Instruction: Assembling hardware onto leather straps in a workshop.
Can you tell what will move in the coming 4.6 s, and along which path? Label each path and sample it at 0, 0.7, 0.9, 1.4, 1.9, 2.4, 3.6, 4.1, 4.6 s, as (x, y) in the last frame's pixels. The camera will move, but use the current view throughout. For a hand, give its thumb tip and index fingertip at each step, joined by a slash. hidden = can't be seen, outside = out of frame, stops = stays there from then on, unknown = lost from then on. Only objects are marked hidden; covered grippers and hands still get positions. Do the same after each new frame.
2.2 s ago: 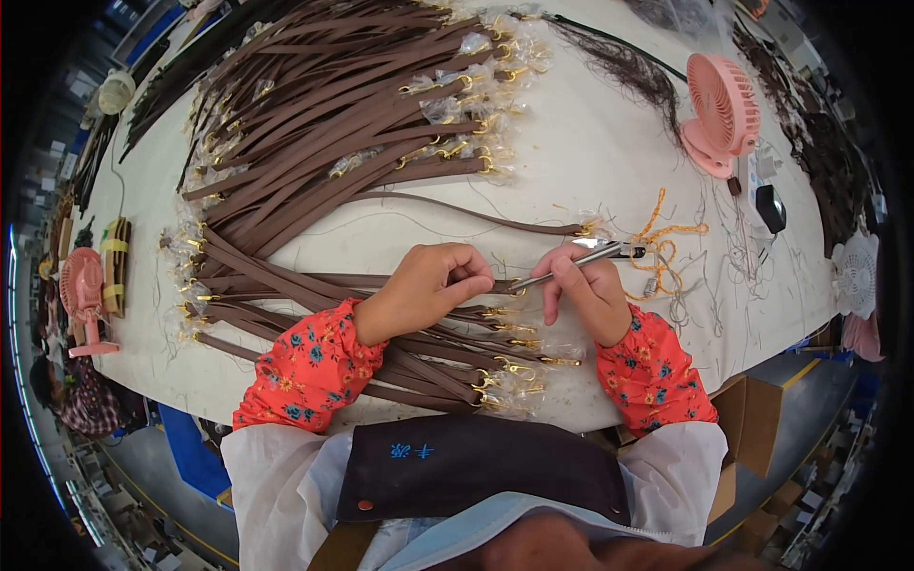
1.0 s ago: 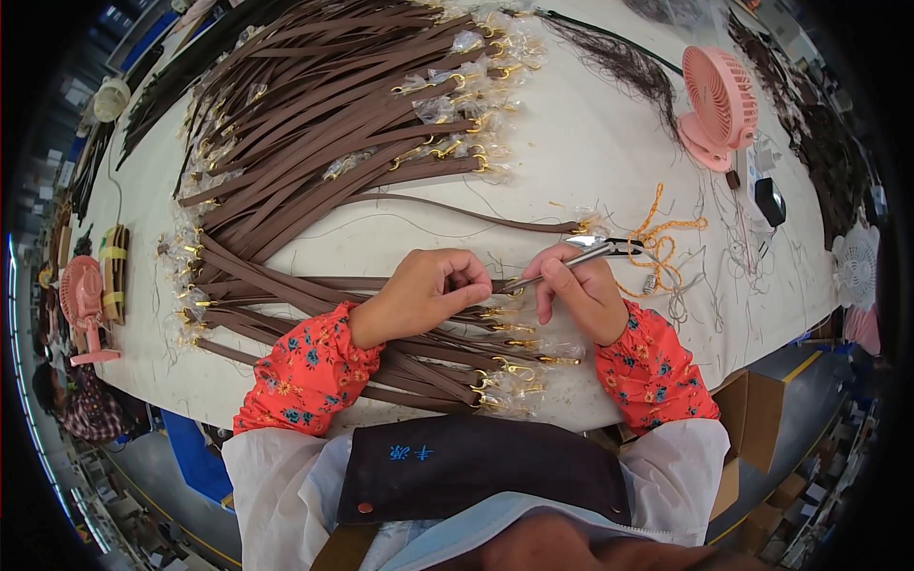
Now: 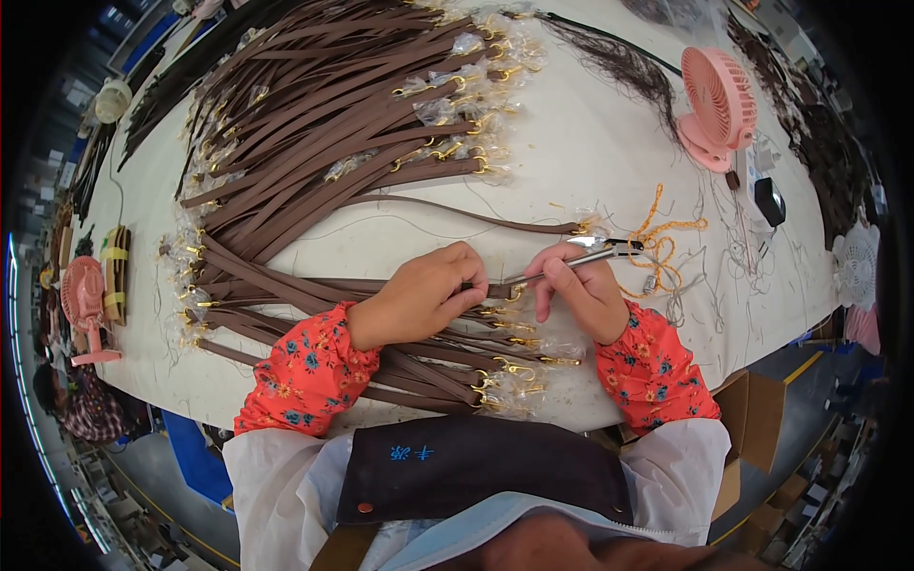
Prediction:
brown leather strap with gold clasps: (350, 285) (351, 285) (351, 284) (350, 285) (351, 271) stops
left hand: (477, 294)/(474, 286) (478, 302)/(477, 294) (477, 302)/(475, 293) (470, 295)/(469, 277) (477, 296)/(478, 263) (478, 274)/(477, 269) (476, 295)/(473, 287) (467, 290)/(466, 271) (464, 288)/(461, 277)
right hand: (551, 261)/(530, 276) (547, 263)/(528, 278) (547, 263)/(528, 278) (554, 265)/(541, 266) (555, 258)/(537, 249) (559, 251)/(535, 256) unknown

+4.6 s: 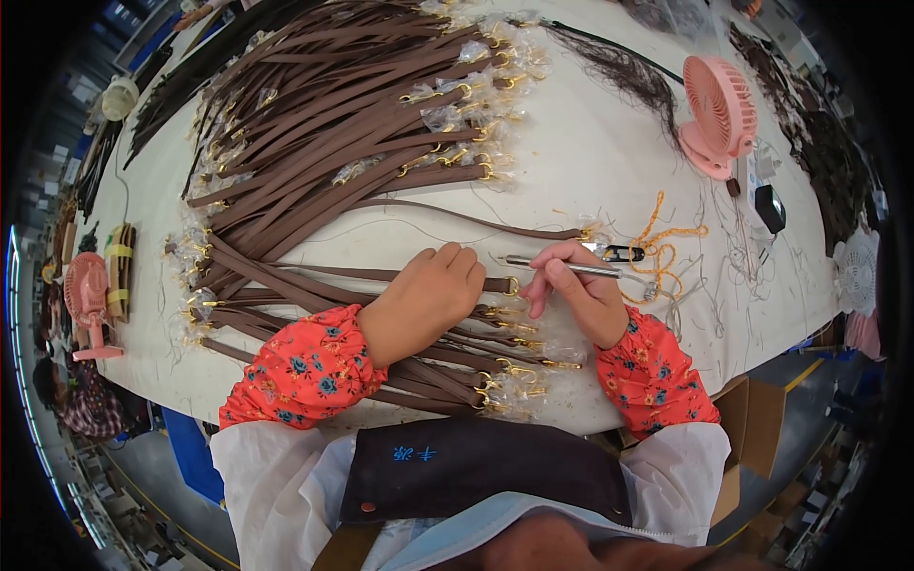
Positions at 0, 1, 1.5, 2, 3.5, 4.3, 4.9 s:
silver corded heat pen: (563, 266) (563, 271) (562, 272) (578, 240) (558, 248) (559, 261) (545, 261)
brown leather strap with gold clasps: (357, 273) (358, 273) (358, 273) (338, 308) hidden hidden hidden
brown leather strap with gold clasps: (403, 203) (403, 203) (403, 203) (403, 204) (361, 230) (372, 248) (360, 251)
left hand: (467, 292)/(465, 282) (479, 282)/(471, 272) (479, 281)/(471, 274) (469, 333)/(466, 329) (430, 259)/(430, 237) (470, 348)/(482, 341) (452, 268)/(456, 253)
right hand: (553, 266)/(535, 267) (548, 270)/(531, 280) (546, 272)/(529, 282) (566, 246)/(566, 234) (542, 269)/(542, 248) (533, 292)/(543, 267) (524, 286)/(533, 267)

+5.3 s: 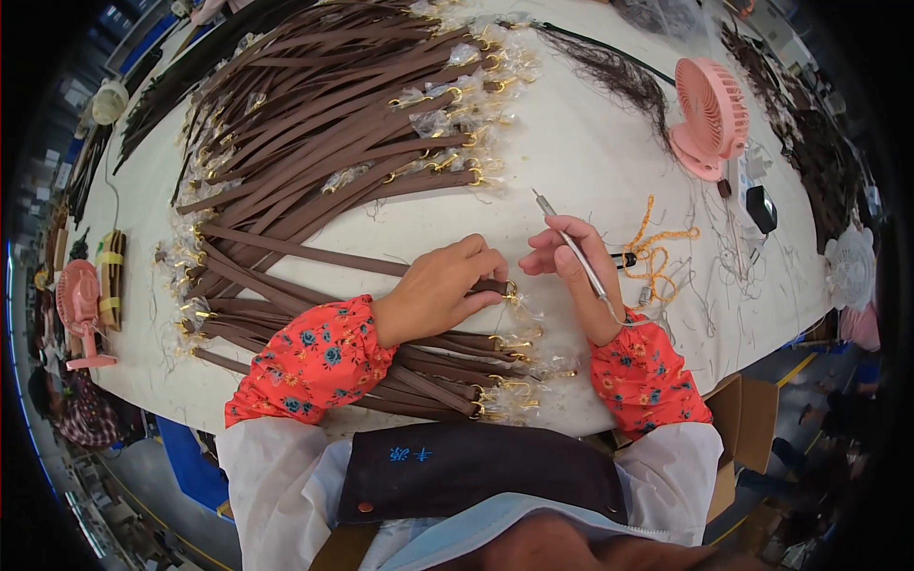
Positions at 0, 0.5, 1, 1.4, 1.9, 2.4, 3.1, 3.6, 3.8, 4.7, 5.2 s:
silver corded heat pen: (571, 246) (577, 249) (559, 268) (558, 271) (557, 271) (558, 269) (556, 269) (556, 268) (558, 269) (565, 271) (558, 275)
left hand: (492, 298)/(495, 280) (489, 288)/(481, 280) (485, 279)/(476, 266) (486, 280)/(477, 266) unknown
right hand: (560, 249)/(546, 226) (587, 231)/(558, 241) (554, 258)/(534, 278) (552, 261)/(529, 280) (549, 263)/(529, 285) (553, 260)/(533, 278) (550, 259)/(529, 275) (551, 262)/(529, 275) (552, 261)/(531, 275) (548, 280)/(536, 255) (547, 272)/(526, 277)

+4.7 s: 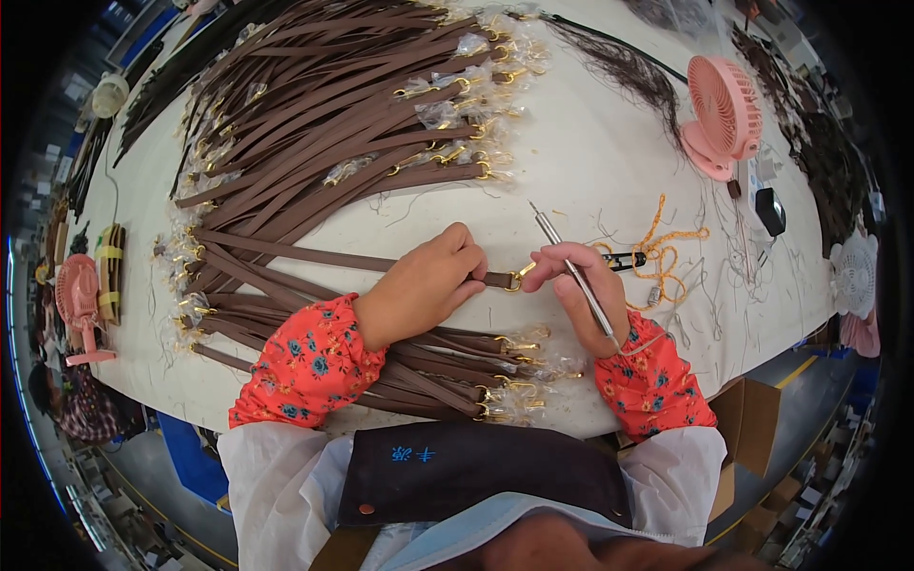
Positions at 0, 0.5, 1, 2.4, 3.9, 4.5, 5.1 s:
silver corded heat pen: (574, 270) (566, 274) (563, 277) (562, 276) (535, 288) (539, 283) (553, 287)
left hand: (476, 290)/(476, 273) (483, 282)/(470, 272) (481, 280)/(475, 270) (483, 275)/(480, 267) (442, 296)/(444, 280) (427, 297)/(445, 275) (457, 279)/(456, 272)
right hand: (556, 279)/(544, 253) (555, 271)/(533, 275) (546, 277)/(525, 280) (547, 276)/(527, 277) (522, 311)/(513, 300) (530, 298)/(518, 286) (536, 294)/(527, 278)

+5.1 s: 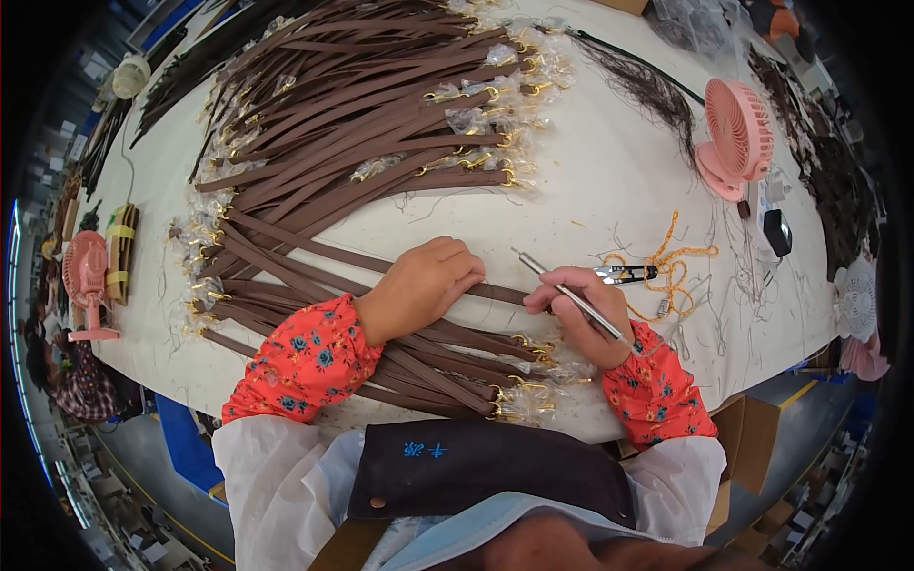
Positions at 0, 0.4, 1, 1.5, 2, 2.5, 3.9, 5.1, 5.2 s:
silver corded heat pen: (568, 294) (563, 307) (561, 295) (563, 284) (564, 282) (547, 285) (578, 278) (559, 284) (559, 289)
brown leather strap with gold clasps: (374, 263) (376, 264) (383, 265) (380, 264) (383, 265) (381, 269) (373, 216) stops
left hand: (476, 282)/(475, 275) (478, 283)/(476, 275) (412, 204)/(413, 199) (452, 293)/(482, 291) (482, 301)/(486, 295) (480, 277)/(482, 276) (434, 290)/(447, 285) (471, 312)/(479, 281) (471, 313)/(480, 281)
right hand: (552, 300)/(544, 284) (545, 312)/(526, 297) (551, 304)/(531, 288) (551, 296)/(536, 283) (550, 291)/(538, 279) (533, 315)/(529, 293) (563, 302)/(553, 291) (539, 309)/(532, 294) (539, 309)/(533, 295)

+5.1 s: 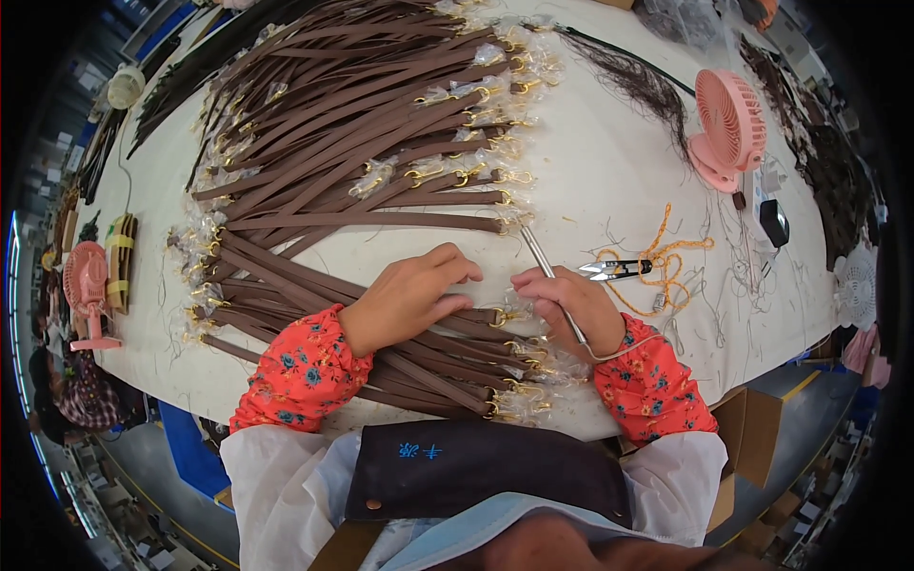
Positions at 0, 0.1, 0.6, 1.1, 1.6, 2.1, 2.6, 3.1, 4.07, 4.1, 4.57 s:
silver corded heat pen: (553, 281) (553, 286) (564, 280) (575, 283) (547, 291) (548, 290) (548, 290) (542, 292) (543, 292) (542, 292) (572, 283)
left hand: (466, 311)/(473, 280) (465, 312)/(474, 280) (479, 296)/(483, 279) (476, 315)/(470, 286) (470, 297)/(479, 277) (481, 298)/(487, 282) (482, 297)/(482, 292) (472, 296)/(472, 291) (457, 290)/(461, 280) (458, 294)/(462, 284) (477, 310)/(483, 290)
right hand: (533, 307)/(525, 291) (533, 306)/(526, 292) (541, 306)/(542, 286) (567, 293)/(549, 270) (530, 301)/(525, 294) (525, 311)/(525, 291) (527, 309)/(528, 292) (529, 312)/(521, 296) (544, 311)/(530, 295) (543, 311)/(529, 295) (563, 290)/(548, 268)

